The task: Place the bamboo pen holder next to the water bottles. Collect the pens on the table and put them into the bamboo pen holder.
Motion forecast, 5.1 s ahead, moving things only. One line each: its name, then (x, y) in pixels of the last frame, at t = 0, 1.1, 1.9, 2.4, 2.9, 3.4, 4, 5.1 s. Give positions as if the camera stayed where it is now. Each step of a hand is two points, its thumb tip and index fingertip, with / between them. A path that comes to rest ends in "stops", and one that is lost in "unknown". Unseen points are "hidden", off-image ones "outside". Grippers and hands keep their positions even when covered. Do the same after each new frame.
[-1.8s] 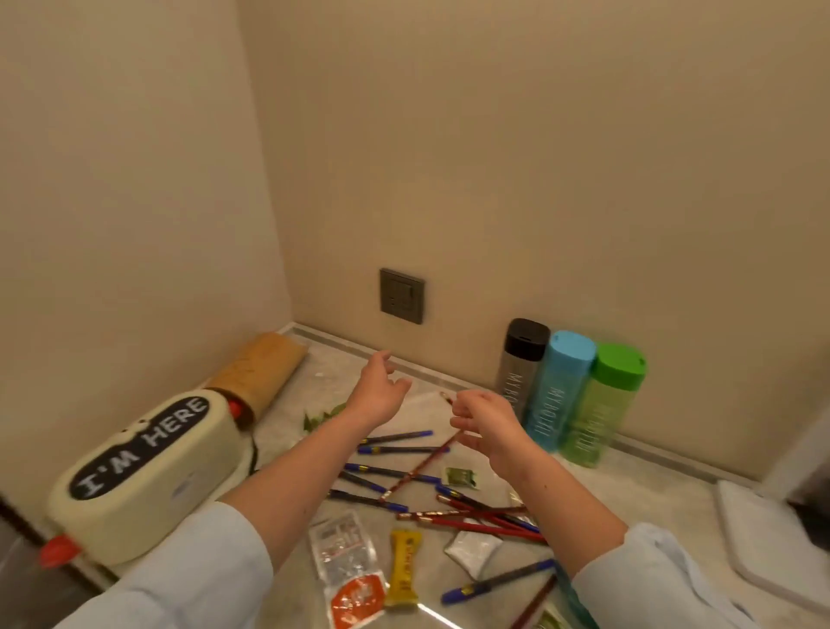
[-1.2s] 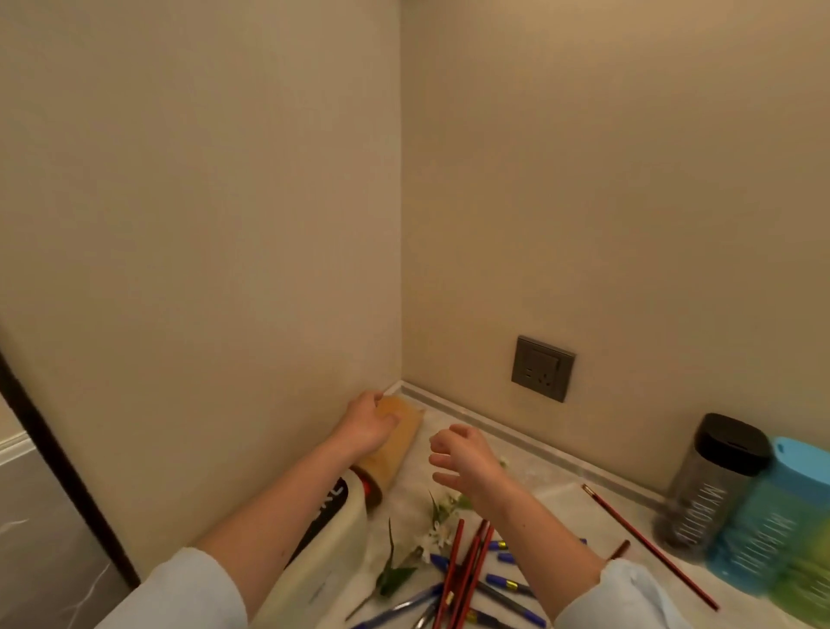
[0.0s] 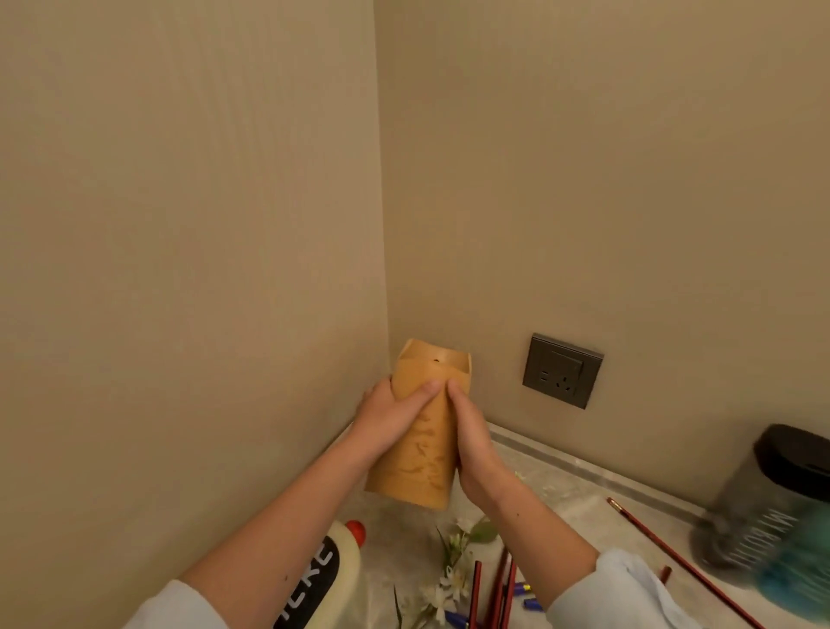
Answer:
bamboo pen holder: (421, 428) outside outside outside outside outside stops
gray water bottle with black lid: (763, 508) (763, 508) (763, 508) (763, 508) (763, 508) (763, 508) (781, 512) outside
blue water bottle: (801, 571) (801, 571) (801, 571) (801, 571) (801, 571) (801, 571) outside outside
left hand: (445, 377)/(420, 381) outside outside outside outside outside (800, 541)/(740, 480) outside/(781, 502)
right hand: (447, 379)/(432, 387) outside outside outside outside outside outside outside

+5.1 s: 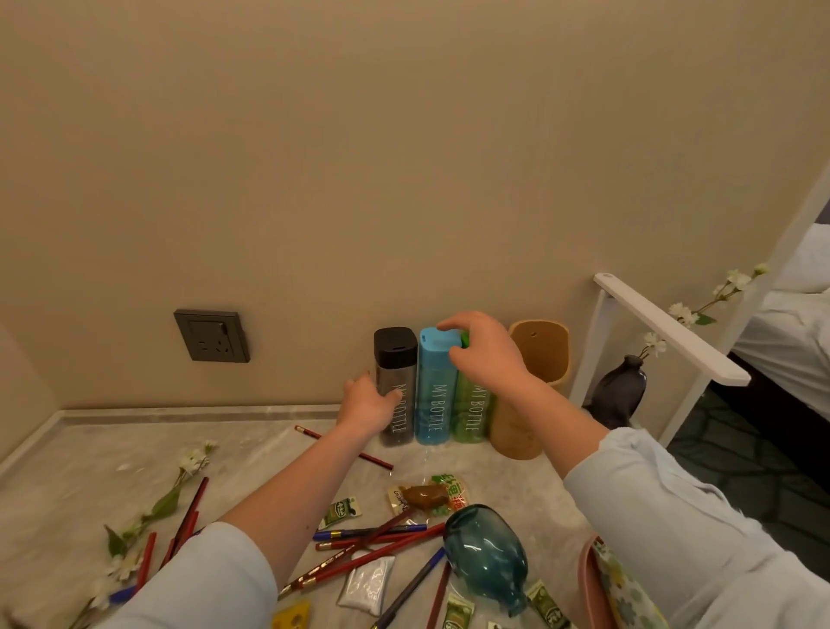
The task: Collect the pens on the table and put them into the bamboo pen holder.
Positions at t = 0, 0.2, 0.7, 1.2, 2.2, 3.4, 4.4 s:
bunch of red pencils and blue pens: (372, 543) (372, 543) (372, 543) (345, 552) (392, 403) (532, 351) (527, 362)
left hand: (397, 389)/(376, 376) (388, 398)/(359, 379) (345, 527)/(346, 488) (324, 578)/(307, 512) (386, 412)/(332, 362) (531, 340)/(536, 318) (403, 572)/(407, 538)
right hand: (458, 350)/(437, 327) (435, 367)/(415, 348) (385, 522)/(365, 499) (384, 541)/(370, 527) (401, 438)/(380, 433) (530, 354)/(516, 344) (425, 575)/(398, 548)

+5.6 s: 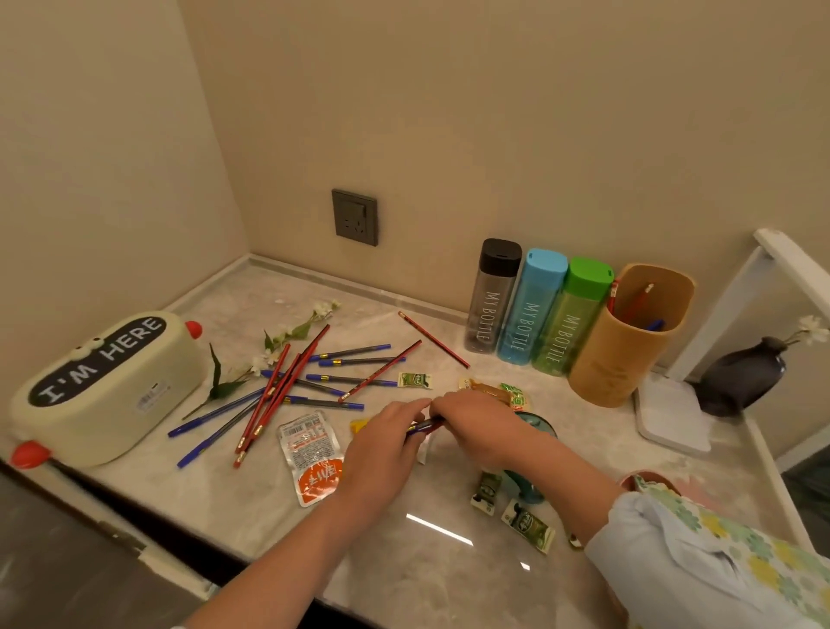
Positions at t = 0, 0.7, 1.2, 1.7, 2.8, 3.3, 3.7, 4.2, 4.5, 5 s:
small bunch of red pencils and blue pens: (425, 424) (372, 367) (381, 318) (516, 279) (667, 267) (651, 292) (628, 300) hidden hidden hidden
left hand: (423, 429)/(430, 392) (367, 374)/(375, 352) (379, 321)/(385, 293) (514, 271)/(528, 255) (666, 270)/(673, 256) (648, 291)/(653, 276) (618, 299)/(626, 276) (449, 300)/(451, 286) (364, 326)/(369, 310) (325, 376)/(328, 341)
right hand: (448, 419)/(431, 415) (376, 365)/(371, 358) (389, 325)/(394, 328) (505, 288)/(486, 293) (641, 285)/(637, 294) (624, 303)/(633, 317) (628, 300)/(638, 283) (457, 299)/(457, 295) (375, 340)/(375, 324) (359, 372)/(355, 357)

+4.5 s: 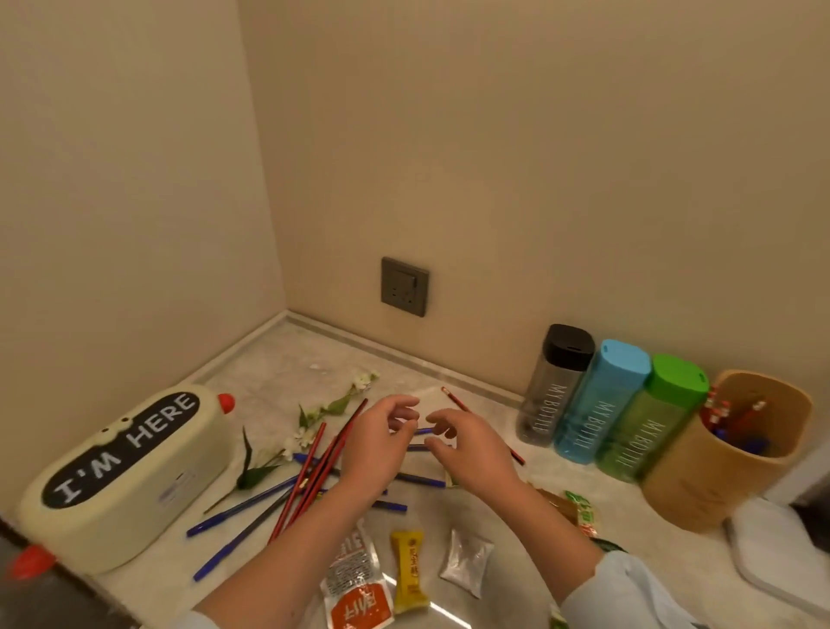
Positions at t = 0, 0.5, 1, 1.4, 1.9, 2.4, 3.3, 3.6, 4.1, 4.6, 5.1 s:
bunch of blue pens: (418, 450) (378, 456) (392, 437) (462, 384) (706, 399) (762, 400) (735, 436) (735, 436) (735, 436) hidden hidden
red pencil: (485, 427) (485, 427) (485, 427) (485, 427) (485, 427) (485, 427) (485, 427) (485, 427) (460, 410) (412, 395) (336, 450)
left hand: (413, 419)/(419, 399) (364, 470)/(369, 428) (365, 439)/(372, 395) (453, 373)/(463, 367) (717, 385)/(735, 382) (779, 387)/(792, 362) (546, 395)/(560, 380) (463, 396)/(469, 374) (447, 428)/(443, 402) (387, 417)/(393, 393) (314, 497)/(300, 475)
right hand: (425, 435)/(423, 413) (400, 463)/(395, 443) (407, 444)/(406, 436) (457, 400)/(443, 403) (685, 407)/(685, 416) (739, 414)/(745, 417) (579, 411)/(573, 397) (478, 424)/(478, 397) (484, 425)/(476, 420) (417, 404)/(421, 412) (321, 463)/(300, 452)

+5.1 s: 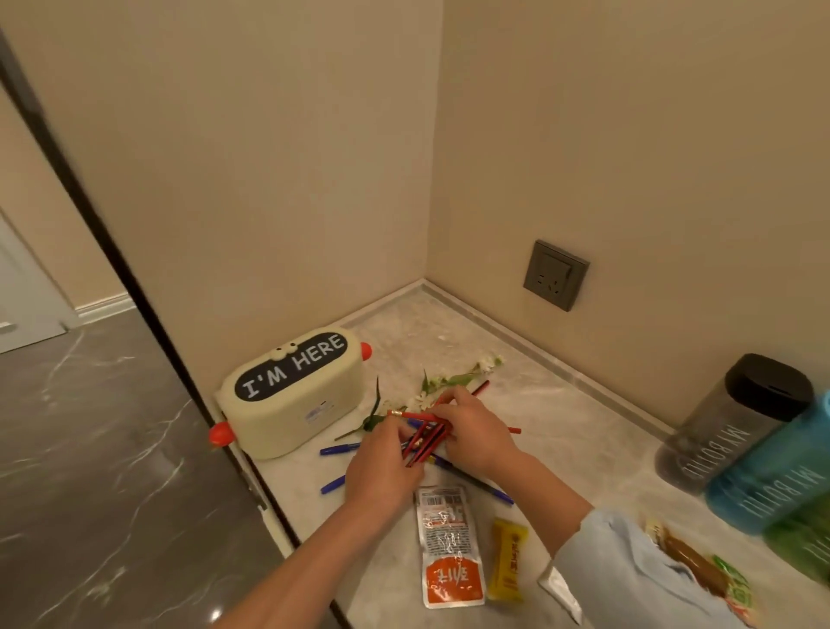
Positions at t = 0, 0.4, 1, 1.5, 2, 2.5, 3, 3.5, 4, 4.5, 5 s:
bunch of red pencils: (428, 437) (446, 441) (512, 406) (620, 410) outside outside outside outside stops
bunch of blue pens: (357, 463) (357, 463) (357, 463) (357, 463) (357, 463) (357, 463) (357, 463) (357, 463) (357, 463) (357, 463) (439, 459)
left hand: (427, 459)/(419, 435) (417, 458)/(431, 436) (483, 406)/(503, 353) (640, 384)/(639, 389) outside outside outside outside (615, 410)/(630, 397) (457, 434)/(470, 419) (428, 459)/(439, 440)
right hand: (438, 430)/(420, 414) (449, 437)/(449, 430) (515, 420)/(519, 431) (595, 409)/(579, 415) outside outside outside outside (636, 441)/(628, 422) (482, 472)/(492, 433) (477, 473)/(475, 460)

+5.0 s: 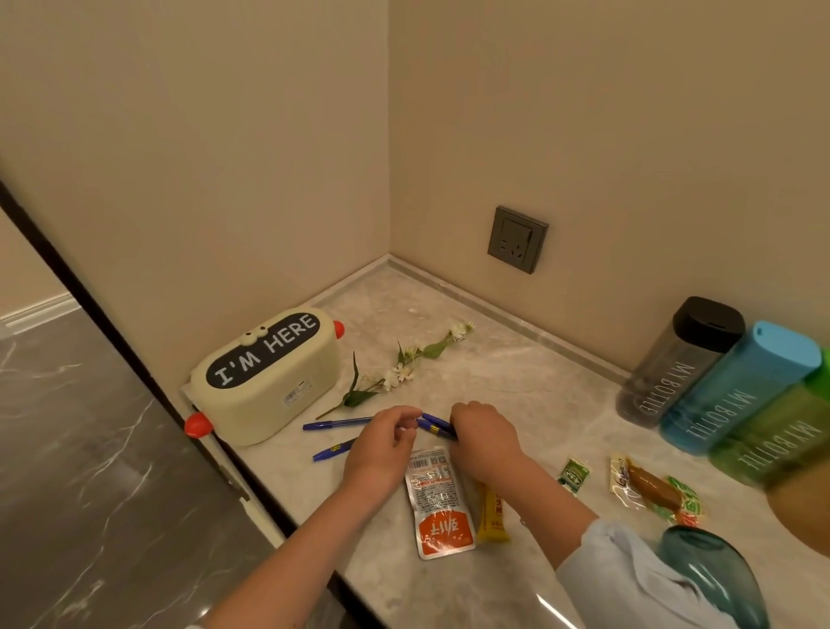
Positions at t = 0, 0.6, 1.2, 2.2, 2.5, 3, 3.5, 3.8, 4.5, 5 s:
bunch of blue pens: (421, 424) (359, 418) (366, 420) outside outside outside outside outside outside hidden
left hand: (411, 425)/(420, 406) (343, 434)/(349, 419) (332, 443)/(341, 439) outside outside outside outside outside outside outside
right hand: (459, 432)/(455, 421) (380, 429)/(375, 417) (370, 427)/(375, 418) outside/(793, 389) outside outside outside outside outside outside

